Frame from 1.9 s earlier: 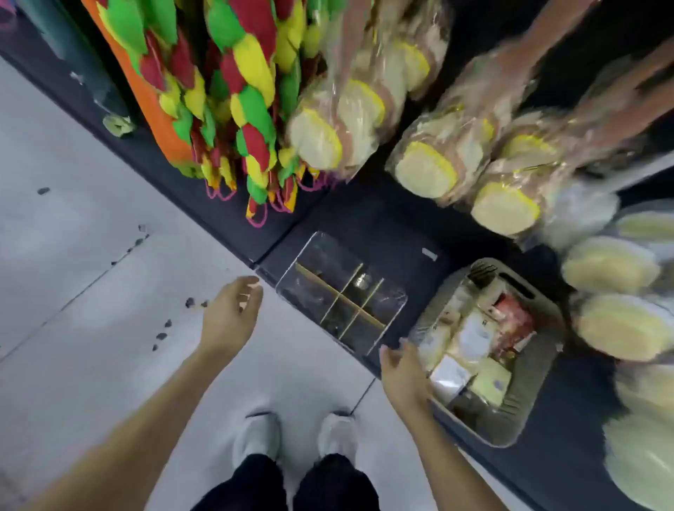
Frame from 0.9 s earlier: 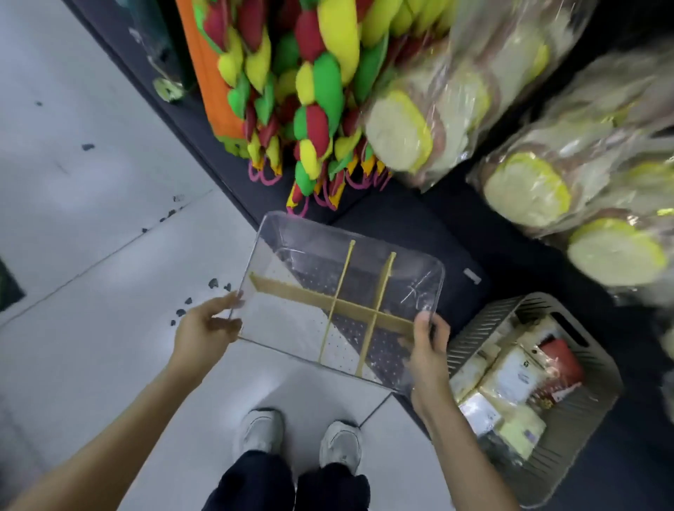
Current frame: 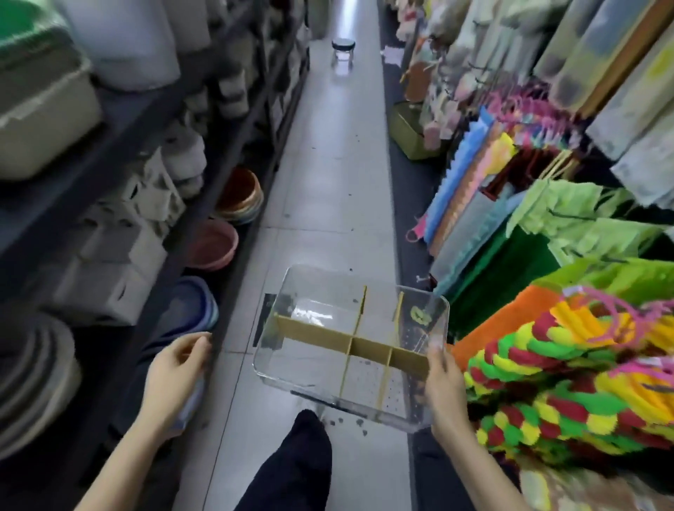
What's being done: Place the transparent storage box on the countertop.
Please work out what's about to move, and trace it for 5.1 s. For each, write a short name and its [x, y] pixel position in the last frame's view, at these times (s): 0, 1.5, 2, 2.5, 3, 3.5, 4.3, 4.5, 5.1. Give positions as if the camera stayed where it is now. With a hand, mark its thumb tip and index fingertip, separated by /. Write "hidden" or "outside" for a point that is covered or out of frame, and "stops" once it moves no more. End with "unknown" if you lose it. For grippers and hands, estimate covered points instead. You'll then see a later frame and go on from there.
transparent storage box with yellow dividers: [353, 346] [328, 56] [347, 39] [343, 13] [354, 1] outside outside outside outside
left hand: [208, 343]/[216, 342] [272, 45]/[274, 48] [306, 13]/[308, 15] [304, 0]/[306, 2] outside outside outside outside outside
right hand: [434, 343]/[426, 341] [354, 41]/[355, 49] [365, 22]/[369, 32] outside/[363, 4] outside outside outside outside outside

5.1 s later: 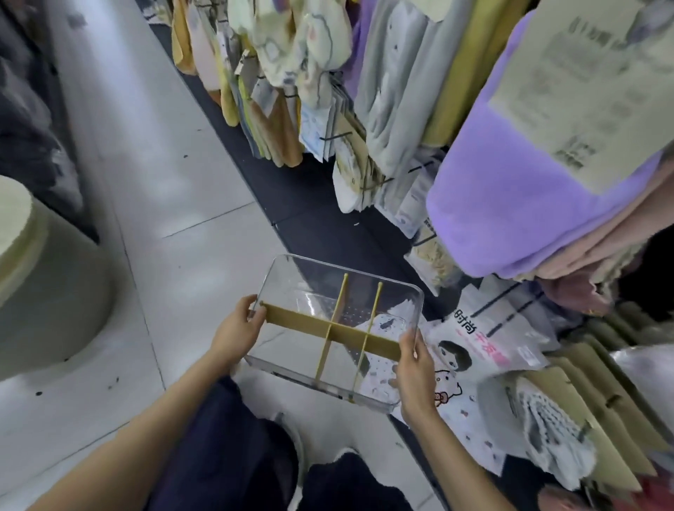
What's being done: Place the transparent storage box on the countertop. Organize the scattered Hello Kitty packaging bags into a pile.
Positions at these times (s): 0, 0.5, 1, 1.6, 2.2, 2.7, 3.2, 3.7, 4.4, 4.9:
transparent storage box with yellow dividers: [333, 331] [340, 297] [358, 307] [368, 314] [365, 280] [365, 275] [359, 267] stops
large Hello Kitty bag: hidden hidden hidden hidden [385, 329] [385, 329] [385, 329] [385, 329] [391, 363] [389, 353]
loose pile of Hello Kitty bags: [448, 388] [448, 388] [448, 388] [448, 388] [448, 388] [448, 388] [448, 388] [456, 424] [476, 442] [499, 471]
left hand: [265, 302]/[257, 294] [304, 256]/[304, 252] [334, 277]/[333, 271] [344, 285]/[347, 278] [343, 258]/[349, 249] [346, 258]/[350, 245] [379, 348]/[379, 347] [389, 389]/[393, 380] [379, 346]/[380, 344] [381, 322]/[391, 319]
right hand: [407, 328]/[409, 321] [374, 298]/[385, 309] [384, 325]/[389, 327] [389, 341]/[387, 344] [381, 303]/[384, 303] [381, 296]/[387, 295] [392, 372]/[405, 385] [416, 426]/[429, 429] [405, 385]/[418, 390] [394, 360]/[413, 354]

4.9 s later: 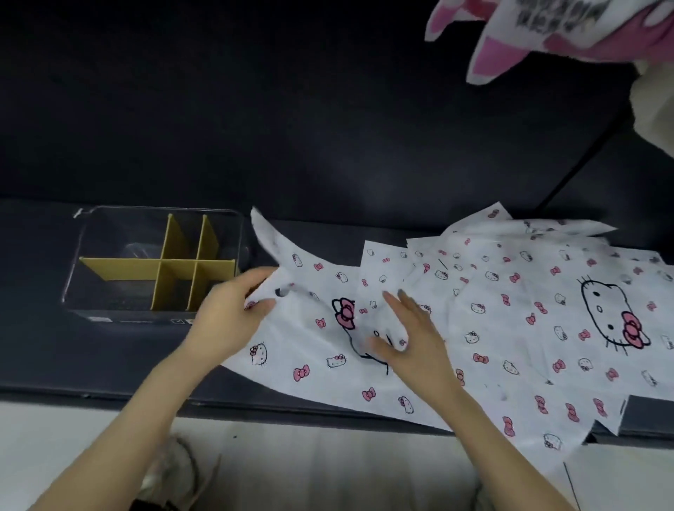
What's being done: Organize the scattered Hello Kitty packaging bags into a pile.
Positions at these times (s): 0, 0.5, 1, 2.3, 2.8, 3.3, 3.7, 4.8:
large Hello Kitty bag: [342, 335] [251, 392] [309, 325] [244, 325] [226, 324] stops
large Hello Kitty bag: hidden hidden hidden hidden [422, 338] [427, 342] [446, 373] [319, 335]
left hand: [274, 296]/[286, 269] [250, 276]/[283, 284] [260, 292]/[252, 265] [236, 339]/[229, 333] [361, 322]/[360, 328] [403, 315]/[396, 326] [384, 331]/[392, 329] [232, 297]/[259, 291]
right hand: [367, 334]/[382, 288] [341, 257]/[343, 223] [378, 255]/[395, 246] [339, 319]/[356, 308] [456, 316]/[448, 324] [444, 357]/[451, 370] [458, 342]/[463, 364] [306, 296]/[301, 213]

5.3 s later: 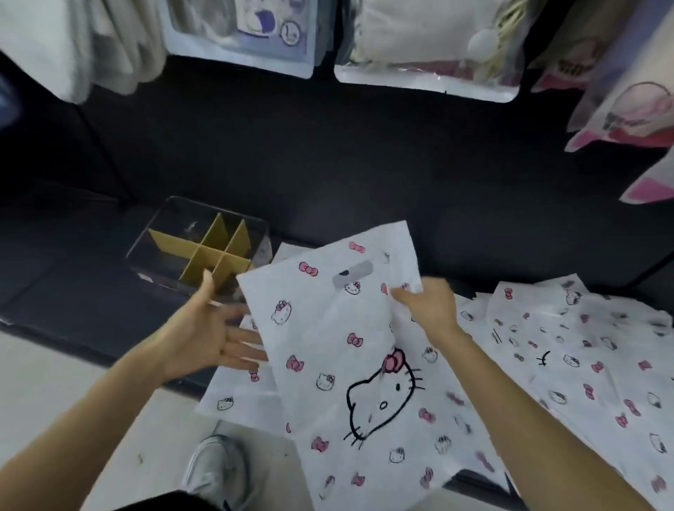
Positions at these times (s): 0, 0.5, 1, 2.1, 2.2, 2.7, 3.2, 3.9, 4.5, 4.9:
large Hello Kitty bag: [379, 392] [349, 383] [345, 392] [317, 343] [319, 343] [319, 343] [319, 343] [319, 343] hidden hidden
large Hello Kitty bag: hidden hidden hidden hidden hidden [448, 364] [336, 398] [334, 375] [307, 344] [304, 343]
small Hello Kitty bag: hidden hidden hidden hidden hidden [490, 373] [382, 376] [509, 388] stops
left hand: [216, 271]/[270, 309] [280, 340]/[269, 328] [278, 355]/[272, 356] [362, 358]/[350, 350] [396, 368]/[392, 363] [432, 349]/[425, 357] [289, 383]/[289, 347] [287, 339]/[291, 324] [246, 329]/[243, 308] [243, 328]/[238, 312]
right hand: [389, 290]/[400, 299] [395, 331]/[424, 319] [413, 363]/[409, 367] [475, 394]/[489, 396] [489, 384]/[490, 402] [428, 368]/[442, 404] [429, 396]/[457, 383] [387, 395]/[399, 394] [362, 377]/[377, 376] [358, 375]/[372, 369]

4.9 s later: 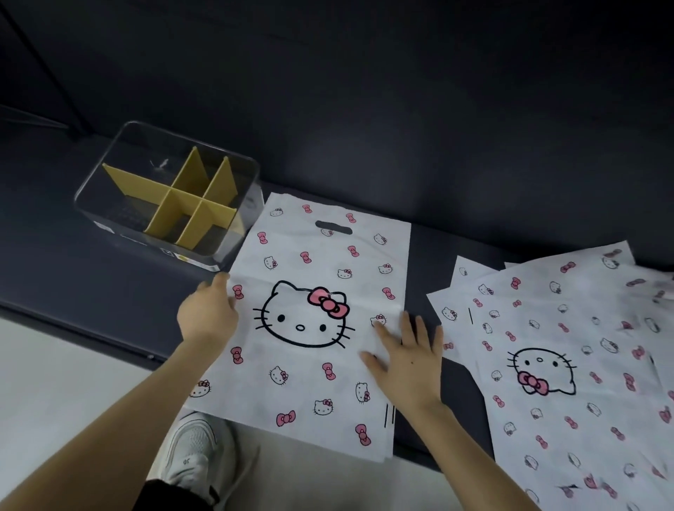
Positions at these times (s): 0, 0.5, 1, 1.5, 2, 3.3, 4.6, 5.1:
small Hello Kitty bag: [542, 371] [520, 369] [444, 395] [402, 335] [463, 345] [607, 417] stops
large Hello Kitty bag: [596, 356] [596, 356] [596, 356] [596, 356] outside [315, 329] [304, 320] [304, 320]
small Hello Kitty bag: hidden hidden hidden hidden hidden [477, 308] [481, 308] [464, 284]
left hand: [228, 294]/[222, 274] [377, 364]/[376, 349] [408, 318]/[418, 343] [342, 356]/[335, 361] [428, 385]/[418, 346] [217, 340]/[215, 323] [461, 336]/[434, 314] [398, 265]/[406, 272]
right hand: [367, 353]/[382, 344] [502, 393]/[502, 387] [519, 437]/[481, 418] [517, 410]/[539, 386] outside [375, 368]/[375, 329] [595, 420]/[592, 407] [566, 415]/[577, 393]

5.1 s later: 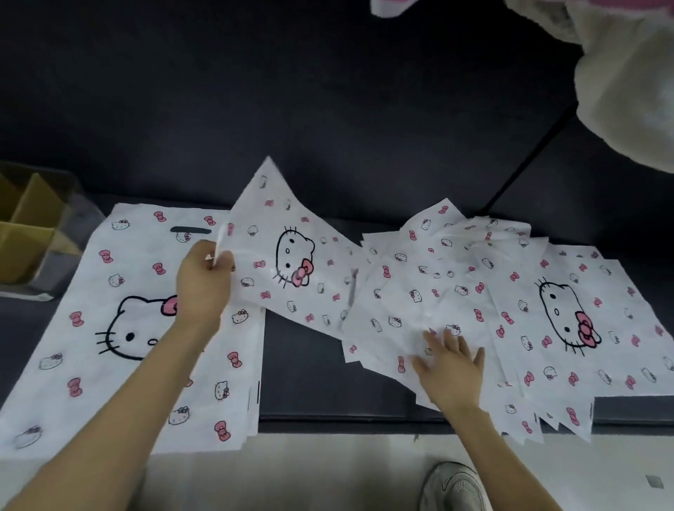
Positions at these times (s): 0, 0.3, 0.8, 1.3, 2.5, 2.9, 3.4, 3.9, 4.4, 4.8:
transparent storage box with yellow dividers: [34, 230] [34, 230] [34, 230] [34, 230] outside outside outside hidden hidden hidden
small Hello Kitty bag: [458, 337] [458, 337] [458, 337] [458, 337] [458, 337] [458, 337] [458, 337] [490, 344] [333, 380] [276, 327]
large Hello Kitty bag: [142, 327] [142, 327] [142, 327] [150, 330] [65, 323] [45, 325] [66, 322] stops
small Hello Kitty bag: [294, 258] [237, 308] [336, 340] [346, 343] [346, 343] [339, 339] [273, 329] [272, 326] [261, 314] hidden
left hand: [226, 253]/[231, 257] [199, 358]/[194, 344] [203, 378]/[199, 379] outside outside [149, 304]/[150, 299] [240, 339]/[231, 335] [260, 347]/[261, 320] [298, 353]/[295, 345] [223, 313]/[217, 289]
right hand: [411, 351]/[423, 331] [293, 332]/[315, 324] [385, 341]/[388, 301] [236, 335]/[256, 302] [134, 324]/[158, 289] [287, 341]/[304, 321] [308, 330]/[322, 306] [464, 345]/[461, 358] [387, 358]/[393, 353] [425, 365]/[443, 368]

